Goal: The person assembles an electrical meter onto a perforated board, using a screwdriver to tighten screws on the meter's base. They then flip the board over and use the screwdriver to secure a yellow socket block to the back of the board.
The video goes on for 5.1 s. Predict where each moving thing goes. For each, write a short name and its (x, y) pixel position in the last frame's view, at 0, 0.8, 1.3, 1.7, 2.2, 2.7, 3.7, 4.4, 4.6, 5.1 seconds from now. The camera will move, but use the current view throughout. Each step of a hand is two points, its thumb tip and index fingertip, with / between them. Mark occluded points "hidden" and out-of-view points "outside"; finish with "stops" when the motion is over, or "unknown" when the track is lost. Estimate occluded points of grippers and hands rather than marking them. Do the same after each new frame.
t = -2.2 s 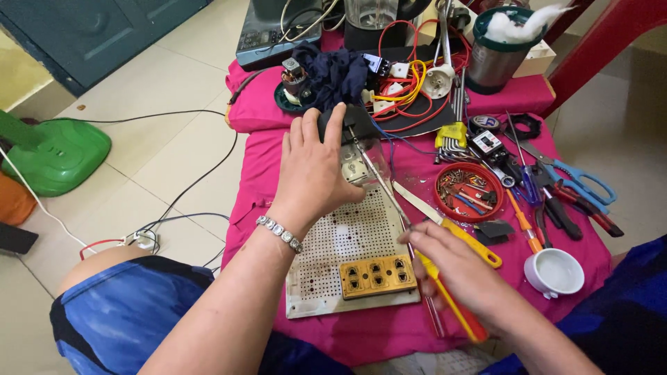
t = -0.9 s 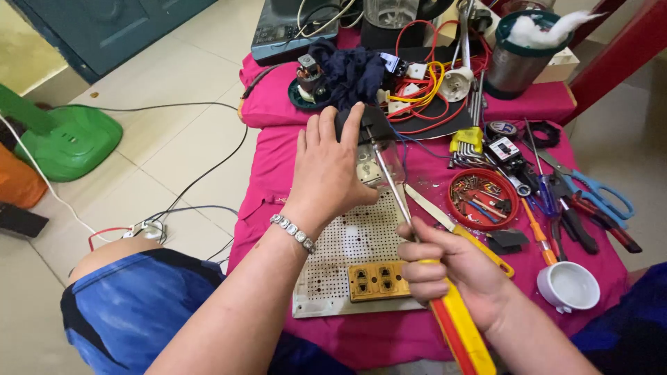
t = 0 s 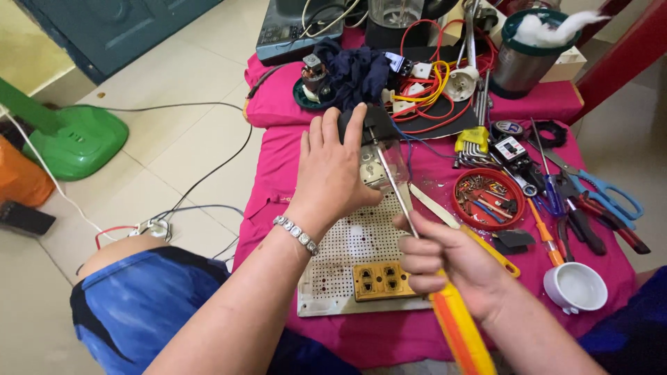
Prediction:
large yellow and red screwdriver: (429, 267) (428, 264) (423, 265) (437, 255) (438, 254) (441, 250) (431, 265) (431, 268) (436, 257) (457, 237)
right hand: (415, 213)/(393, 219) (403, 205)/(390, 216) (402, 202)/(379, 212) (400, 202)/(392, 201) (403, 197)/(394, 207) (404, 194)/(401, 191) (391, 178)/(384, 191) (396, 177)/(385, 187) (393, 180)/(386, 201) (428, 171)/(418, 183)

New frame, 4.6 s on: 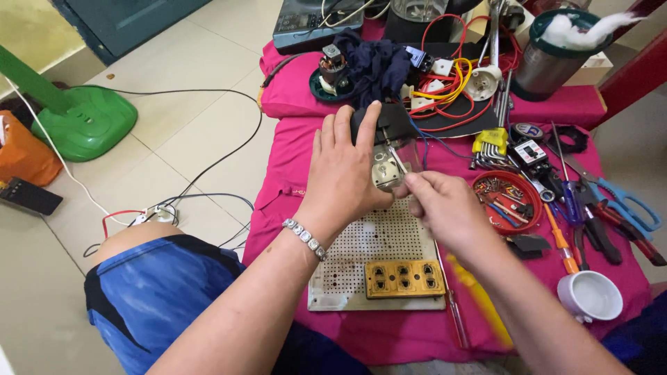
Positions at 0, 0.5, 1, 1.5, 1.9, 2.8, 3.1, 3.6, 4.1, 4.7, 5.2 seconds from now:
electric meter with clear cover and black base: (385, 147) (386, 146) (387, 145) (386, 145) (388, 142) (388, 136) (388, 135) (385, 136) (381, 138) (381, 135) (376, 134)
large yellow and red screwdriver: (452, 256) (473, 236) (456, 239) (452, 239) (484, 212) (462, 237) (460, 235) (456, 233) (451, 230) (452, 216) (450, 214)
left hand: (392, 198)/(372, 100) (383, 194)/(371, 97) (383, 193)/(373, 97) (381, 193)/(372, 97) (386, 190)/(376, 93) (393, 178)/(378, 82) (393, 176)/(378, 81) (394, 180)/(376, 81) (391, 174)/(372, 80) (392, 170)/(368, 78) (390, 167)/(366, 76)
right hand: (412, 175)/(402, 196) (447, 167)/(435, 179) (430, 207)/(422, 193) (453, 264)/(469, 253) (481, 238)/(493, 231) (460, 267)/(469, 255) (457, 264)/(462, 253) (455, 264)/(458, 251) (466, 247)/(444, 249) (486, 233)/(436, 232) (463, 245)/(444, 231)

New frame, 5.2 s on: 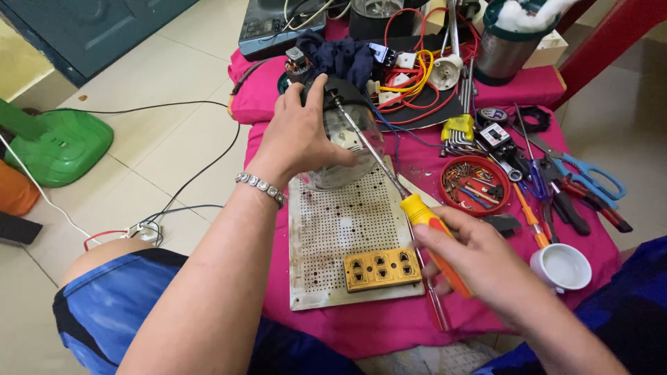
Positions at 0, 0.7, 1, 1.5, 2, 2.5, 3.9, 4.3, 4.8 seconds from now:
large yellow and red screwdriver: (411, 202) (417, 197) (408, 202) (411, 202) (414, 198) (412, 199) (444, 213) (426, 218) (421, 219)
left hand: (353, 163)/(320, 77) (354, 164)/(318, 79) (353, 162)/(319, 77) (355, 162)/(321, 77) (354, 161)/(319, 77) (355, 161)/(317, 77) (348, 165)/(306, 82) (346, 177)/(302, 85) (346, 179)/(303, 94)
right hand: (424, 230)/(409, 220) (457, 211)/(429, 233) (422, 232)/(423, 219) (428, 224)/(416, 218) (433, 217)/(415, 220) (439, 214)/(402, 217) (446, 239)/(464, 226) (411, 203)/(429, 187) (377, 150)/(332, 181)

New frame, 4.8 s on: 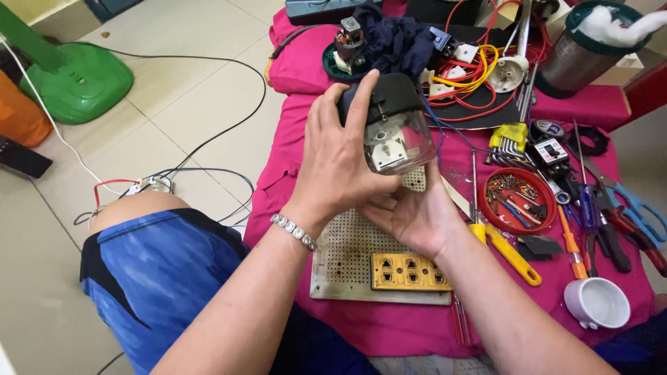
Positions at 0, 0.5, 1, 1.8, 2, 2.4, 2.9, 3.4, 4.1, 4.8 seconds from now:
electric meter with clear cover and black base: (386, 125) (414, 126) (414, 128) (403, 121) (392, 120) (378, 128) (385, 125) (405, 136) (400, 131) (389, 129)
left hand: (396, 175)/(372, 75) (414, 200)/(365, 95) (406, 206)/(349, 113) (388, 193)/(363, 95) (393, 192)/(344, 86) (396, 173)/(310, 79) (402, 168)/(324, 72) (396, 197)/(366, 72) (396, 187)/(351, 69) (398, 173)/(329, 68)
right hand: (430, 147)/(373, 172) (486, 135)/(423, 133) (436, 137)/(475, 125) (375, 181)/(441, 118) (382, 171)/(422, 120) (426, 158)/(419, 133) (473, 156)/(465, 143) (427, 130)/(423, 96) (446, 102)/(420, 93) (477, 243)/(506, 240)

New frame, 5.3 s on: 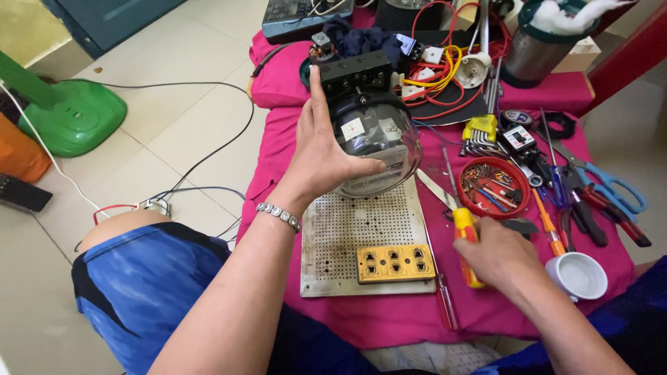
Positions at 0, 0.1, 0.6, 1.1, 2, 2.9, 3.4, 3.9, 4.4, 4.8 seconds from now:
electric meter with clear cover and black base: (368, 125) (369, 126) (381, 128) (391, 134) (392, 133) (386, 132) (387, 131) (387, 129) (380, 131) (376, 133)
large yellow and red screwdriver: (462, 214) (471, 207) (497, 242) (510, 262) (510, 257) (495, 249) (484, 255) (478, 248) (466, 242) (478, 254)
left hand: (381, 168)/(312, 69) (383, 168)/(314, 67) (394, 169)/(333, 68) (412, 177)/(351, 71) (411, 178)/(352, 68) (400, 173)/(342, 70) (402, 175)/(346, 70) (401, 175)/(339, 71) (398, 173)/(335, 71) (391, 177)/(324, 80)
right hand: (463, 242)/(477, 232) (478, 234)/(485, 231) (483, 266)/(496, 231) (491, 273)/(503, 244) (491, 269)/(499, 242) (483, 265)/(492, 236) (490, 254)/(469, 257) (487, 259)/(469, 259) (465, 264)/(462, 239) (508, 237)/(451, 240)

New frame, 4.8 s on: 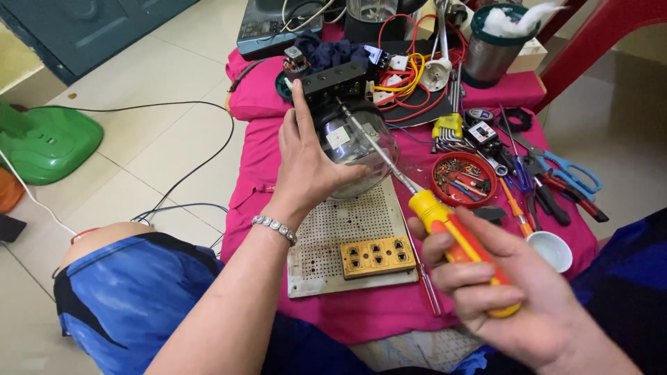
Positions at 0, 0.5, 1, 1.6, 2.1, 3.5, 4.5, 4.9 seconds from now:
large yellow and red screwdriver: (422, 201) (423, 198) (429, 207) (425, 217) (428, 212) (434, 217) (436, 212) (438, 208)
left hand: (365, 172)/(295, 83) (366, 172)/(291, 86) (369, 175)/(301, 84) (369, 176)/(307, 83) (372, 173)/(303, 81) (320, 113)/(311, 102) (331, 105)/(325, 97) (333, 105)/(328, 102)
right hand: (468, 213)/(418, 219) (466, 208)/(417, 213) (471, 216)/(425, 224) (445, 233)/(430, 222) (441, 232)/(430, 221) (451, 243)/(443, 221) (447, 248)/(446, 208) (482, 217)/(425, 218)

